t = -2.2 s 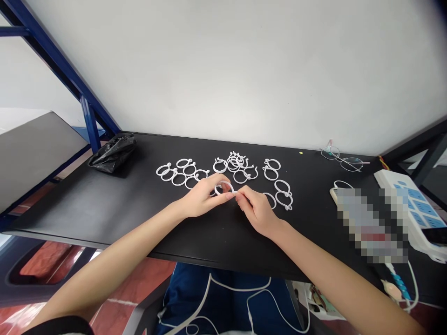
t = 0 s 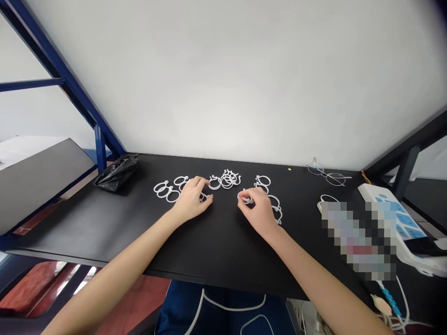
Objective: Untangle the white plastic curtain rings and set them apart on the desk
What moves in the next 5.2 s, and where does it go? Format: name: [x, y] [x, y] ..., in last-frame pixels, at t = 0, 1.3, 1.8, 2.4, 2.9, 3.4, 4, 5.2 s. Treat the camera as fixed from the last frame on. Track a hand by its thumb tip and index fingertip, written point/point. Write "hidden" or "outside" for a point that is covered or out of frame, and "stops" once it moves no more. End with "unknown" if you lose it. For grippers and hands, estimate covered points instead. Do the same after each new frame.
white plastic curtain ring: [245, 197] [239, 195] [241, 196] [233, 195] [230, 196] [229, 198] [200, 177] [197, 181]
white plastic curtain ring: [214, 183] [214, 183] [214, 183] [214, 183] [214, 183] [214, 183] [214, 183] [234, 198]
left hand: [211, 195]/[212, 187] [239, 198]/[244, 195] [238, 198]/[243, 192] [237, 197]/[242, 191] [233, 189]/[232, 202] [233, 194]/[234, 203] [209, 175]/[204, 178] [223, 193]/[224, 188]
right hand: [242, 199]/[240, 202] [231, 203]/[232, 209] [243, 193]/[241, 191] [238, 196]/[237, 196] [236, 193]/[237, 197] [239, 197]/[241, 213] [239, 196]/[239, 205] [238, 204]/[235, 208]

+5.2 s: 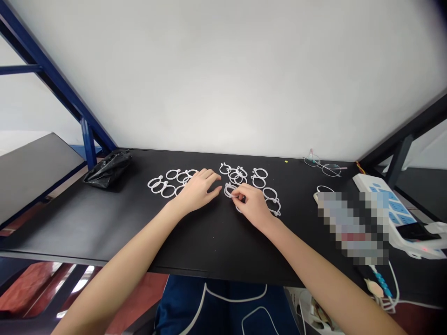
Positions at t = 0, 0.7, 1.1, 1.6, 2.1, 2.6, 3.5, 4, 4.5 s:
left hand: [220, 186]/[220, 181] [230, 193]/[233, 194] stops

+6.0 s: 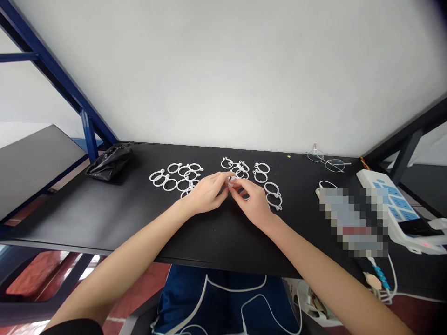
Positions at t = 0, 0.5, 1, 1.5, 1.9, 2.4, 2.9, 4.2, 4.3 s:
white plastic curtain ring: [230, 181] [228, 184] [226, 178] [222, 182] [223, 185] [218, 183] hidden hidden hidden
left hand: [226, 189]/[235, 178] [234, 191]/[237, 177] [235, 188]/[234, 170] [234, 184]/[230, 182] [234, 183]/[230, 188] [228, 178]/[222, 183] [217, 180]/[208, 180] [235, 193]/[234, 182] [235, 193]/[234, 181]
right hand: [232, 188]/[227, 185] [233, 188]/[233, 187] [238, 184]/[236, 183] [234, 187]/[233, 187] [236, 188]/[235, 198] [235, 185]/[235, 194] [233, 193]/[228, 194] [234, 187]/[231, 187] [234, 187]/[232, 189]

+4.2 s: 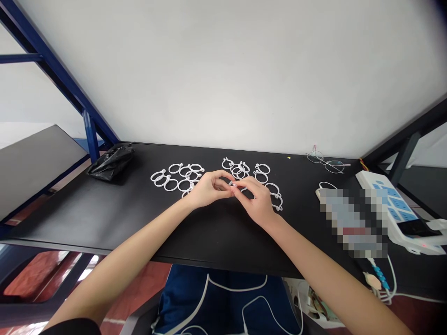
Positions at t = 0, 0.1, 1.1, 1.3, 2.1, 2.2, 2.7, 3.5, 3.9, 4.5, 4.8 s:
white plastic curtain ring: [234, 186] [234, 186] [226, 188] [225, 186] [227, 189] [228, 189] [229, 190] [218, 186] [212, 184] [213, 181] [214, 185]
white plastic curtain ring: hidden hidden hidden hidden hidden hidden hidden [246, 195] [245, 195] [235, 190] [233, 188]
left hand: [236, 193]/[235, 183] [237, 193]/[235, 182] [235, 177]/[227, 191] [232, 172]/[228, 187] [232, 178]/[231, 190] [232, 178]/[231, 191] [234, 179]/[231, 191] [232, 193]/[223, 185] [218, 186]/[214, 184] [218, 180]/[216, 180] [221, 187]/[218, 185]
right hand: [235, 188]/[232, 188] [235, 187]/[233, 189] [232, 191]/[232, 191] [229, 194]/[232, 191] [237, 189]/[237, 200] [236, 189]/[238, 200] [238, 192]/[239, 202] [245, 178]/[246, 185] [241, 186]/[242, 184] [246, 188]/[239, 186] [244, 190]/[238, 188]

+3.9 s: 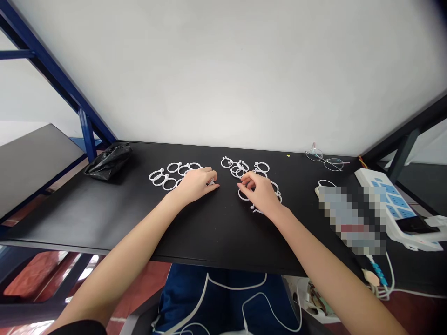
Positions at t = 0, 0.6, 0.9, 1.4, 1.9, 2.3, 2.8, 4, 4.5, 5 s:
white plastic curtain ring: [244, 194] [234, 188] [232, 186] [231, 183] [229, 185] [224, 186] [223, 185] [218, 189] [218, 188] [216, 182]
left hand: [217, 185]/[213, 182] [217, 179]/[215, 179] [220, 185]/[217, 184] [220, 185]/[218, 184] [223, 185]/[221, 183] [231, 196]/[227, 180] [230, 192]/[225, 183] [229, 191]/[224, 198] [229, 190]/[224, 197] [229, 180]/[224, 187]
right hand: [240, 185]/[241, 183] [245, 186]/[238, 184] [243, 188]/[237, 186] [240, 187]/[239, 187] [239, 188]/[238, 188] [234, 188]/[235, 186] [234, 190]/[231, 180] [227, 197]/[230, 201] [227, 195]/[229, 199] [232, 190]/[234, 193]

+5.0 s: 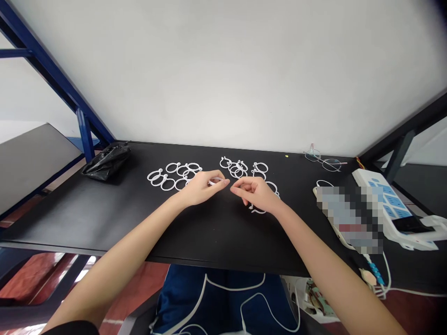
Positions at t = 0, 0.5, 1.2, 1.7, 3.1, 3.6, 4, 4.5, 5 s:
white plastic curtain ring: [258, 207] [249, 200] [247, 188] [245, 187] [237, 187] [234, 193] [232, 184] [224, 179] [222, 183]
left hand: [229, 181]/[224, 187] [223, 184]/[217, 181] [221, 188]/[217, 183] [223, 187]/[218, 182] [231, 194]/[226, 188] [237, 202]/[230, 192] [237, 194]/[236, 181] [232, 181]/[230, 184] [233, 181]/[229, 187]
right hand: [231, 190]/[233, 194] [234, 186]/[238, 190] [239, 189]/[238, 188] [241, 189]/[239, 187] [233, 189]/[240, 188] [230, 193]/[243, 191] [239, 181]/[250, 182] [234, 186]/[244, 183] [232, 186]/[235, 184]

